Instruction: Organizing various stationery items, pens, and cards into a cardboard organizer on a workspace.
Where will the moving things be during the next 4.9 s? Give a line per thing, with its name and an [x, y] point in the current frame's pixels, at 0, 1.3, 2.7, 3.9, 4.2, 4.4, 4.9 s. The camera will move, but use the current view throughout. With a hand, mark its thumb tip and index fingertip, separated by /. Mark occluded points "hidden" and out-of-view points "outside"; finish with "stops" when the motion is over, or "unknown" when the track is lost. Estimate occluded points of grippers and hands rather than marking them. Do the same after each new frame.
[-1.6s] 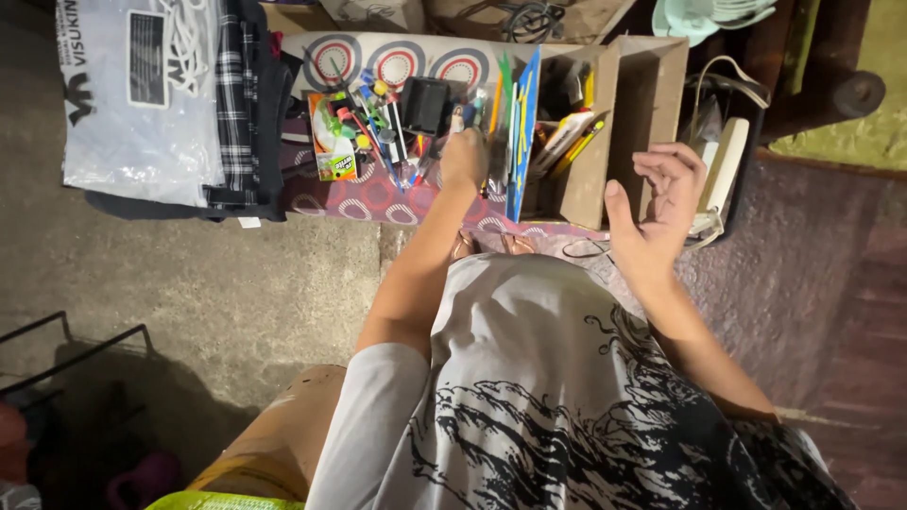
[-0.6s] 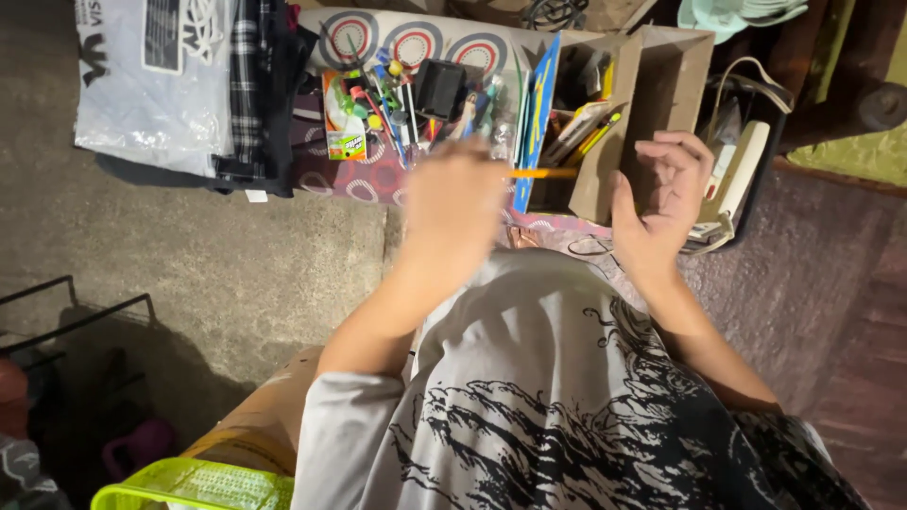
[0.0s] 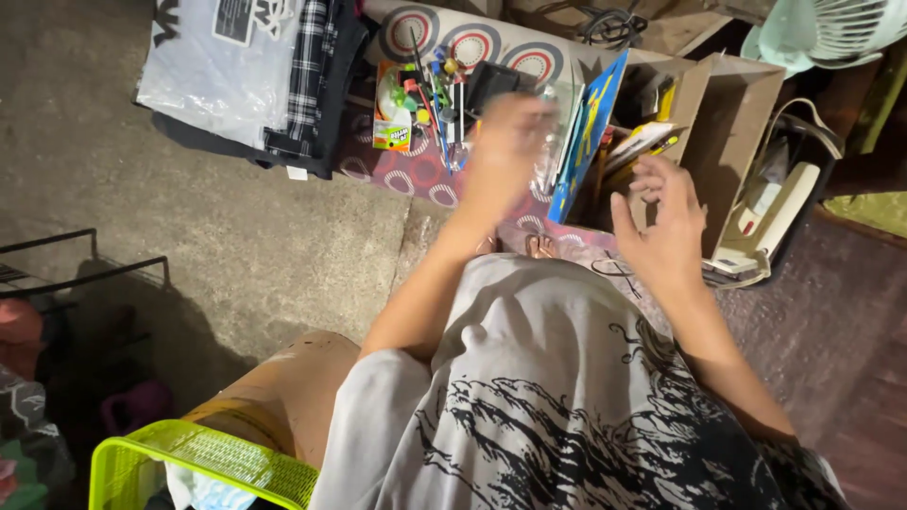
clear plastic pouch: [519, 153] [492, 143] [514, 76] [709, 11] [724, 6] [743, 23] [723, 39]
red and blue pens: hidden hidden [533, 23] outside outside outside outside
small red and yellow packet: hidden [462, 135] [448, 99] [666, 58] [671, 62] [675, 65] [647, 69]
left hand: [537, 126]/[545, 105] [465, 147]/[454, 140] [447, 116]/[428, 108] [659, 57]/[641, 56] [681, 46]/outside [679, 44]/outside [653, 46]/outside
right hand: [618, 196]/[647, 158] [598, 201]/[619, 168] [595, 190]/[654, 128] [779, 38]/[802, 25] [759, 52]/[816, 16] [798, 34]/outside [784, 47]/[787, 16]

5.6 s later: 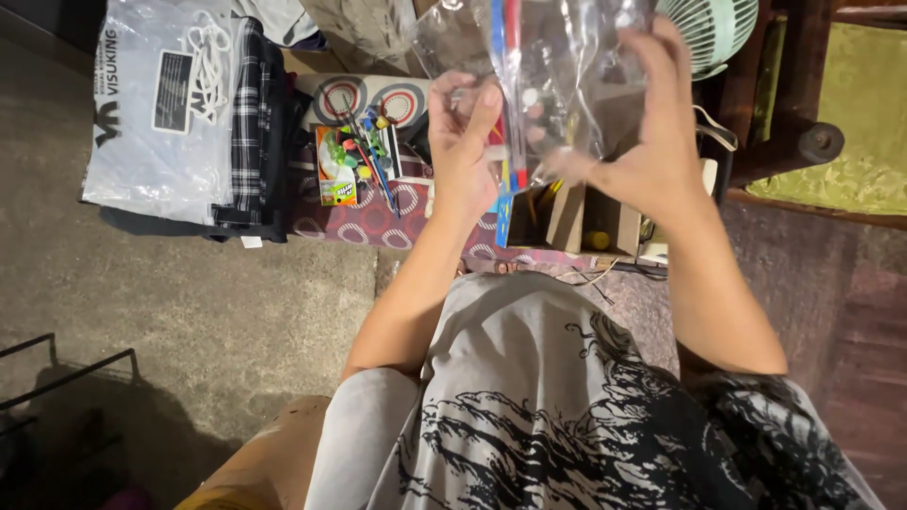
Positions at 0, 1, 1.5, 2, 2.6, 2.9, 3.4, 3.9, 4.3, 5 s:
clear plastic pouch: [536, 82] [576, 76] [607, 40] [563, 25] [535, 70] [513, 97] [483, 105] [531, 143] [526, 136] [650, 66]
red and blue pens: [509, 92] [564, 143] [596, 94] [602, 93] [623, 16] [601, 30] [553, 80] [561, 130] [564, 143] [401, 175]
small red and yellow packet: [495, 130] hidden hidden hidden hidden hidden [580, 124] [608, 169] [592, 172] [424, 195]
left hand: [492, 99]/[475, 82] [549, 66]/[585, 13] outside [546, 82]/[552, 45] [601, 78]/[605, 20] [588, 91]/[578, 70] [581, 95]/[591, 75] [588, 138]/[589, 132] [584, 186]/[556, 170] [431, 203]/[414, 207]

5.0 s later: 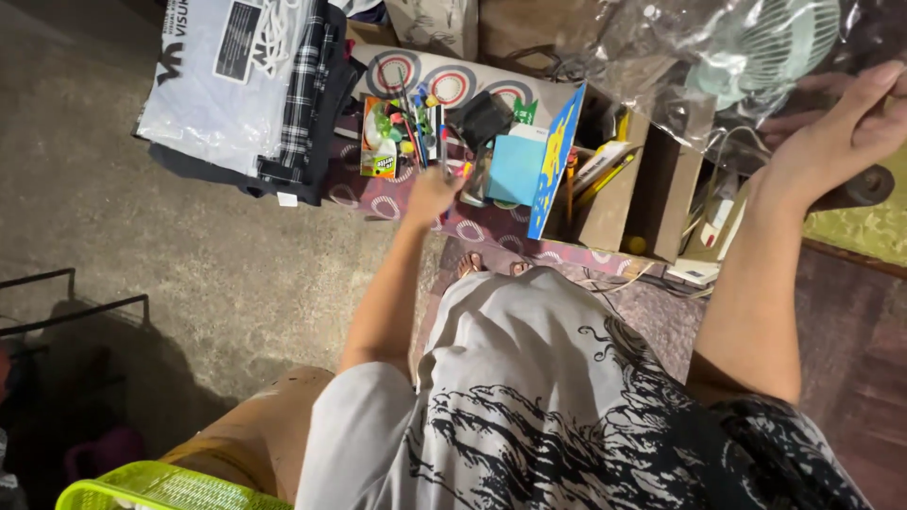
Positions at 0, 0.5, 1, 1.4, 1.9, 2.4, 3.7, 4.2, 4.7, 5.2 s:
clear plastic pouch: [716, 60] [732, 65] [675, 91] [453, 97] [252, 94] [225, 31] stops
red and blue pens: [439, 149] [460, 144] [450, 150] stops
blue paintbrush: [417, 135] [417, 135] [417, 135] [417, 135] [417, 135] [417, 135] [469, 161] [635, 188] [631, 149] [660, 104]
dark green paintbrush: [410, 116] [410, 116] [410, 116] [410, 116] [410, 116] [410, 116] [499, 197] [705, 179] [750, 180] [639, 145]
thin red paintbrush: [408, 136] [408, 136] [408, 136] [408, 136] [408, 136] [408, 136] hidden [628, 206] [633, 153] [663, 91]
left hand: [466, 179]/[448, 181] [469, 171]/[455, 144] [500, 124]/[513, 98] [359, 95]/[318, 57] [180, 72]/[169, 61] [276, 76]/[264, 52] [459, 169]/[456, 174] [603, 215]/[596, 206] [618, 178]/[607, 187] [650, 137]/[658, 143]
right hand: [888, 70]/[848, 80] [889, 102]/[876, 98] [716, 128]/[696, 108] [475, 153]/[469, 145] [433, 219]/[435, 192] [433, 220]/[441, 198] [511, 202]/[512, 186] [778, 159]/[770, 158] [838, 192]/[838, 188] [670, 192]/[679, 198]

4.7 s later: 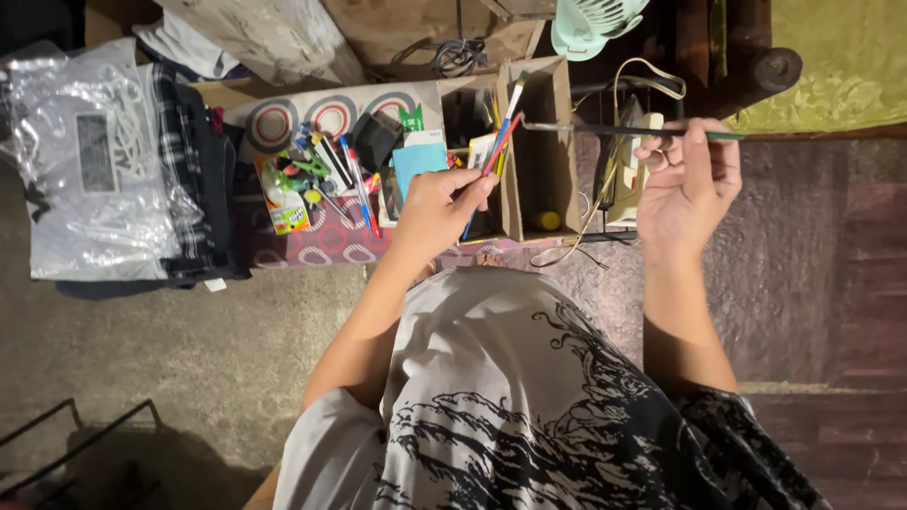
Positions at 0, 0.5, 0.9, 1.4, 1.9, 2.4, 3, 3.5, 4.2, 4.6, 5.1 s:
blue paintbrush: [497, 146] [505, 97] [529, 114] [545, 162] [565, 170] [583, 169] [567, 165] [572, 125] [613, 141] [621, 159] [580, 154]
dark green paintbrush: [631, 132] [513, 131] [526, 135] [543, 171] [556, 181] [573, 187] [572, 170] [564, 155] [616, 149] [622, 167] [587, 168]
thin red paintbrush: [502, 147] [503, 83] [529, 102] [542, 160] [553, 173] [603, 169] [697, 154] [652, 186] hidden hidden hidden
left hand: [491, 181]/[489, 190] [500, 135]/[516, 134] [506, 147]/[520, 153] [509, 191]/[505, 185] [525, 198]/[519, 192] [550, 192]/[549, 197] [530, 202]/[548, 206] [537, 171]/[561, 177] [564, 170]/[585, 170] [569, 185]/[587, 188] [567, 180]/[581, 171]
right hand: [699, 129]/[697, 125] [544, 179]/[554, 182] [491, 206]/[510, 211] [638, 91]/[636, 93] [591, 137]/[596, 135] [643, 129]/[646, 123] [742, 126]/[768, 107] [702, 144]/[693, 108] [752, 119]/[784, 122] [695, 149]/[693, 131] [612, 126]/[610, 133]

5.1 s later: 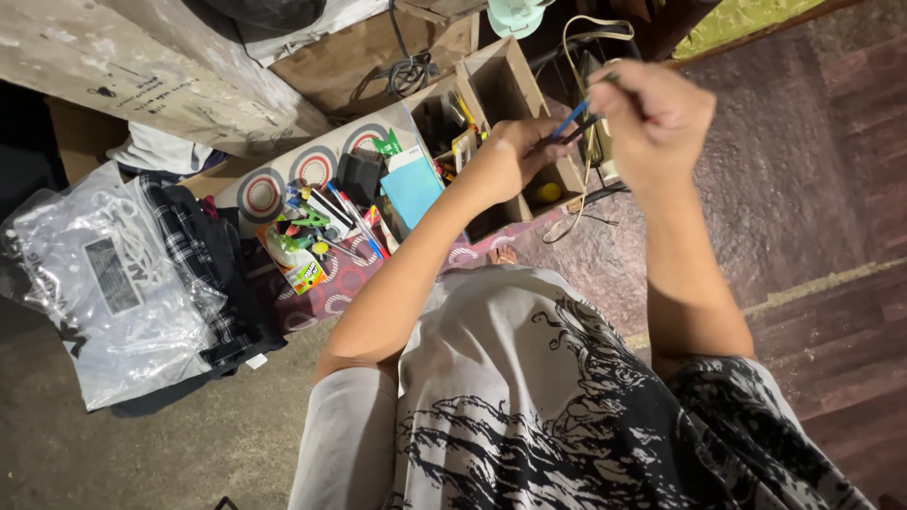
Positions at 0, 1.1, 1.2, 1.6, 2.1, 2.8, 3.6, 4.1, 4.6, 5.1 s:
thin red paintbrush: hidden [599, 138] [570, 125] hidden hidden hidden hidden hidden hidden hidden
blue and yellow mini paint pots: [298, 193] [298, 193] [298, 193] [298, 193] [298, 193] [281, 187] [339, 209] [364, 195] [396, 206] [441, 151]
left hand: [566, 147]/[577, 134] [575, 149]/[577, 129] [554, 133]/[553, 120] [513, 166]/[511, 137] [273, 222]/[256, 212] [293, 194]/[277, 176] [345, 221]/[330, 192] [314, 191]/[355, 216] [336, 176]/[379, 204] [446, 152]/[441, 130]
right hand: [598, 78]/[597, 86] [675, 94]/[626, 51] [666, 92]/[646, 50] [562, 110]/[585, 71] [376, 237]/[369, 191] [388, 243]/[382, 200] [353, 198]/[355, 204] [363, 186]/[357, 184] [418, 158]/[408, 187] [463, 158]/[451, 143]

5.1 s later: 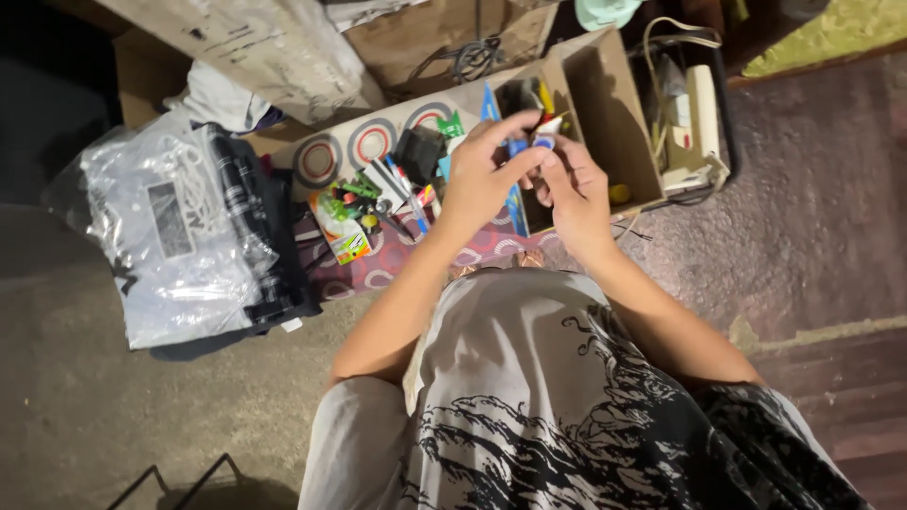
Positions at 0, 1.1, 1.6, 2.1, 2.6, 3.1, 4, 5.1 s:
left hand: [540, 146]/[536, 123] [588, 114]/[593, 107] [583, 114]/[586, 117] [587, 100]/[588, 100] [616, 72]/[611, 82] [342, 100]/[336, 100] [362, 215]/[340, 203] [375, 204]/[358, 198]
right hand: [550, 154]/[537, 138] [694, 122]/[710, 105] [676, 116]/[689, 99] [674, 122]/[686, 106] [669, 130]/[687, 112] [610, 124]/[627, 113] [432, 211]/[430, 176] [436, 225]/[431, 199]

